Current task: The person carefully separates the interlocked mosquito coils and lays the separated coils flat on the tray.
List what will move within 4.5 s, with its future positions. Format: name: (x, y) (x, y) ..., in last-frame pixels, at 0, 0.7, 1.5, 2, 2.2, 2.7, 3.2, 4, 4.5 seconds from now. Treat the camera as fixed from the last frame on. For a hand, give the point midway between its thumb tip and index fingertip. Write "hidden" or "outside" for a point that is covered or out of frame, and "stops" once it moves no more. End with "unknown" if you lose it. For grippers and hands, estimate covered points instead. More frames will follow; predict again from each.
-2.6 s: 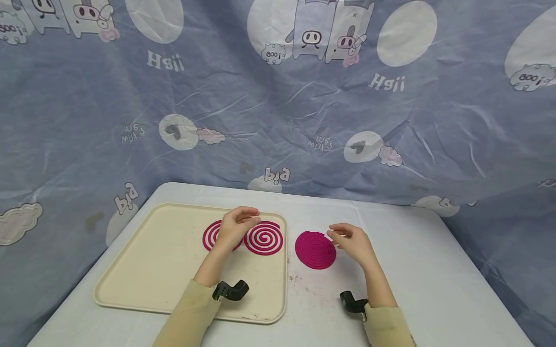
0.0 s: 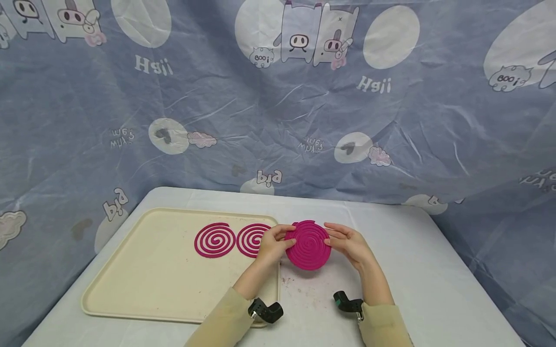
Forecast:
magenta spiral mosquito coil: (308, 245) (282, 230) (280, 226) (280, 228) (280, 229) (282, 230) (283, 230) (284, 235) (286, 236)
magenta spiral mosquito coil: (308, 245) (282, 230) (280, 226) (280, 228) (281, 229) (283, 230) (285, 230) (287, 235) (290, 236)
left hand: (302, 234) (273, 220) (281, 225) (284, 227) (284, 228) (287, 228) (288, 230) (288, 235) (289, 235)
right hand: (332, 232) (301, 226) (296, 226) (292, 227) (293, 225) (293, 229) stops

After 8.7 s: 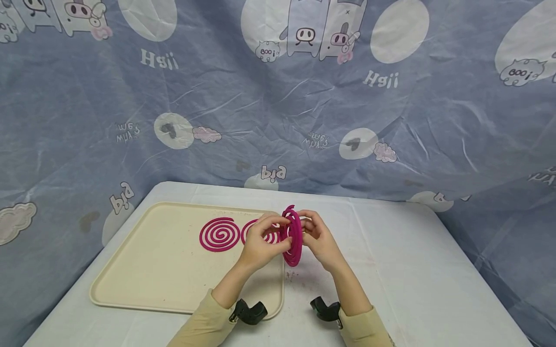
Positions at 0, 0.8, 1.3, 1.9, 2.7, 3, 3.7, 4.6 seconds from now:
magenta spiral mosquito coil: (291, 237) (290, 237) (288, 236) (281, 241) (266, 251) (268, 239) (269, 228) (266, 218)
magenta spiral mosquito coil: (295, 237) (296, 236) (298, 234) (300, 236) (299, 252) (300, 239) (301, 233) (301, 227)
left hand: (297, 231) (296, 232) (295, 230) (284, 229) (276, 239) (273, 226) (273, 217) (269, 212)
right hand: (303, 225) (300, 222) (301, 223) (304, 223) (307, 235) (310, 229) (310, 221) (316, 213)

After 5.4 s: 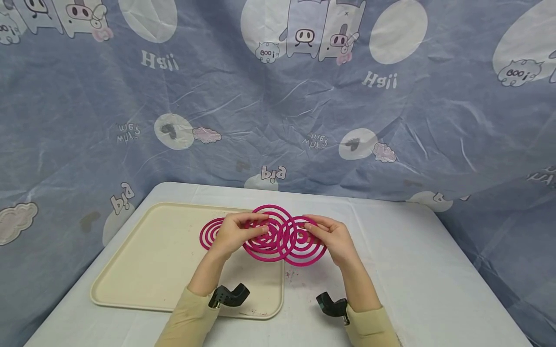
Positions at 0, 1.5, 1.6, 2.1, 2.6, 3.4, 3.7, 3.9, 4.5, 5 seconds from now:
magenta spiral mosquito coil: (270, 231) (270, 222) (270, 220) (273, 242) (274, 218) (273, 216) (270, 232) (270, 241) (270, 213) (263, 205)
magenta spiral mosquito coil: (302, 240) (303, 223) (303, 221) (308, 248) (305, 223) (309, 228) (310, 238) (310, 253) (312, 221) (314, 212)
left hand: (274, 223) (270, 211) (269, 209) (278, 231) (274, 210) (271, 220) (274, 232) (274, 236) (267, 215) (257, 202)
right hand: (312, 222) (321, 209) (322, 208) (315, 228) (320, 209) (325, 212) (321, 220) (318, 230) (333, 206) (340, 202)

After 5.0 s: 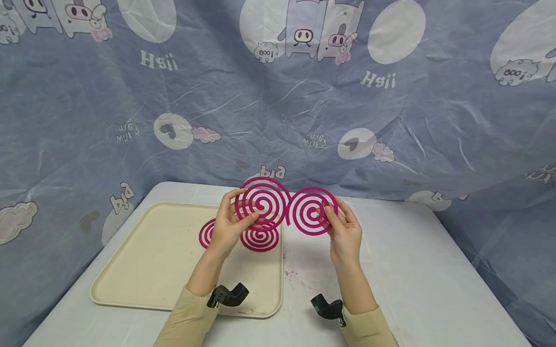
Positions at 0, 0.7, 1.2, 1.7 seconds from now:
magenta spiral mosquito coil: (262, 204) (227, 209) (214, 230) (208, 258)
magenta spiral mosquito coil: (313, 211) (303, 227) (280, 255) (264, 284)
left hand: (256, 201) (218, 207) (206, 227) (202, 249)
right hand: (339, 201) (323, 210) (299, 235) (281, 264)

